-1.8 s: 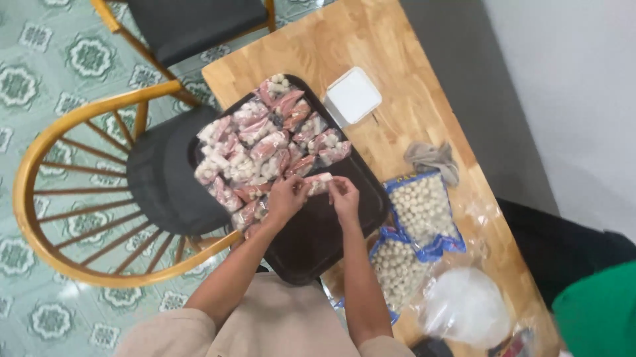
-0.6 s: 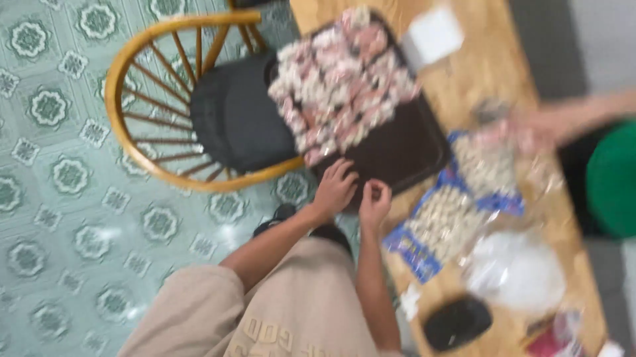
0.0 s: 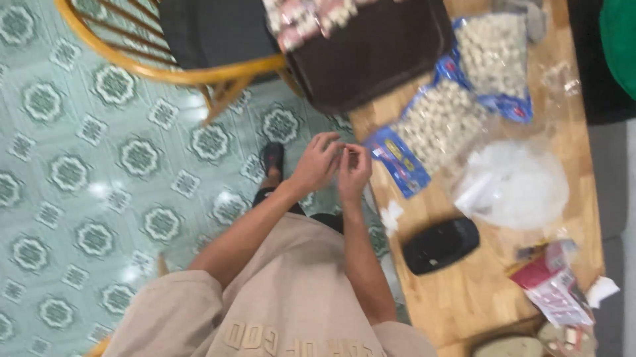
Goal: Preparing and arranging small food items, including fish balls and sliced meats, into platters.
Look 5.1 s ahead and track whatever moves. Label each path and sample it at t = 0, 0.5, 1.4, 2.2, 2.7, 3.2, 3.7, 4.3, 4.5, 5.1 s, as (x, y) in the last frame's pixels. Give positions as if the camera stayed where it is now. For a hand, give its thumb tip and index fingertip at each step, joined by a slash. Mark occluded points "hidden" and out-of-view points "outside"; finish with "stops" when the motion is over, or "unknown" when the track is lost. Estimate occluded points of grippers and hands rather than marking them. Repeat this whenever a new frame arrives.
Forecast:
black oblong plate: (440, 246) (399, 202) (465, 299) outside outside outside stops
left hand: (339, 159)/(342, 145) (375, 221)/(378, 204) (427, 297)/(430, 286) (472, 323)/(477, 319) (496, 307)/(498, 303) (521, 300)/(515, 283) (507, 324)/(503, 314) (511, 325)/(508, 308) (503, 320)/(498, 309) (508, 321)/(509, 306)
right hand: (345, 149)/(346, 147) (385, 226)/(387, 225) (447, 318)/(450, 318) (499, 340)/(504, 338) (520, 337)/(530, 330) (535, 348)/(542, 340) outside/(557, 356) outside outside outside

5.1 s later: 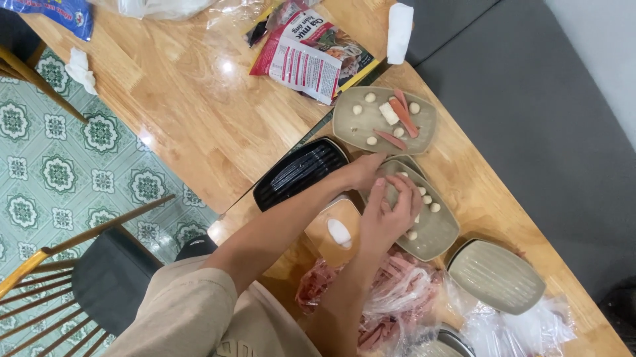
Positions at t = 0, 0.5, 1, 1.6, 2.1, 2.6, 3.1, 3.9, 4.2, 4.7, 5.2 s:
beige plate with fish balls and sliced meat: (417, 209) (401, 179) (369, 143) (369, 136) (391, 139) (303, 128) (244, 117) (234, 113) (257, 133) (269, 137) (269, 137)
beige plate with fish balls, meat and orange stick: (384, 121) (384, 121) (384, 121) (364, 107) (381, 117) (297, 109) (237, 108) (215, 75) stops
left hand: (386, 177)/(389, 160) (365, 145)/(374, 129) (323, 124)/(327, 109) (321, 117)/(320, 114) (339, 124)/(340, 119) (256, 124)/(259, 118) (212, 123)/(215, 123) (202, 112)/(203, 105) (229, 135)/(231, 128) (242, 153)/(239, 149) (194, 79)/(195, 74)
right hand: (379, 180)/(387, 177) (407, 195)/(412, 195) (414, 163)/(430, 161) (417, 165)/(411, 151) (441, 173)/(438, 157) (359, 144)/(358, 131) (286, 116)/(293, 114) (279, 124)/(303, 119) (282, 137)/(308, 134) (246, 140)/(255, 136) (208, 99)/(222, 89)

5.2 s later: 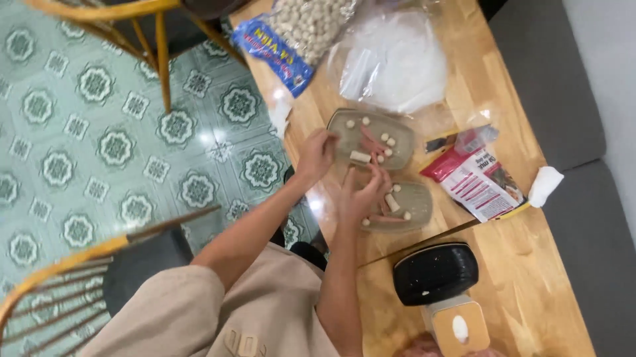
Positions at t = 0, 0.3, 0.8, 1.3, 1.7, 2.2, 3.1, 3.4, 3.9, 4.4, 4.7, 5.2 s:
small clear plastic bag: hidden hidden (352, 94) (341, 84) (349, 104) (341, 110) (261, 188) (250, 183) (233, 159) (242, 176) (265, 170) (249, 181)
left hand: (332, 141)/(335, 137) (348, 113)/(345, 99) (353, 102)/(354, 93) (340, 96)/(328, 93) (350, 121)/(345, 100) (338, 90)/(348, 75) (237, 177)/(249, 162) (215, 160)/(225, 154) (194, 141)/(196, 143) (233, 170)/(230, 162) (243, 179)/(249, 165) (239, 170)/(243, 167)
right hand: (352, 170)/(369, 166) (352, 154)/(365, 149) (346, 140)/(355, 139) (358, 141)/(364, 138) (360, 113)/(370, 109) (340, 124)/(355, 113) (297, 190)/(292, 183) (274, 177)/(267, 170) (260, 154)/(268, 145) (249, 179)/(251, 173) (273, 163)/(274, 163) (251, 174)/(250, 153)

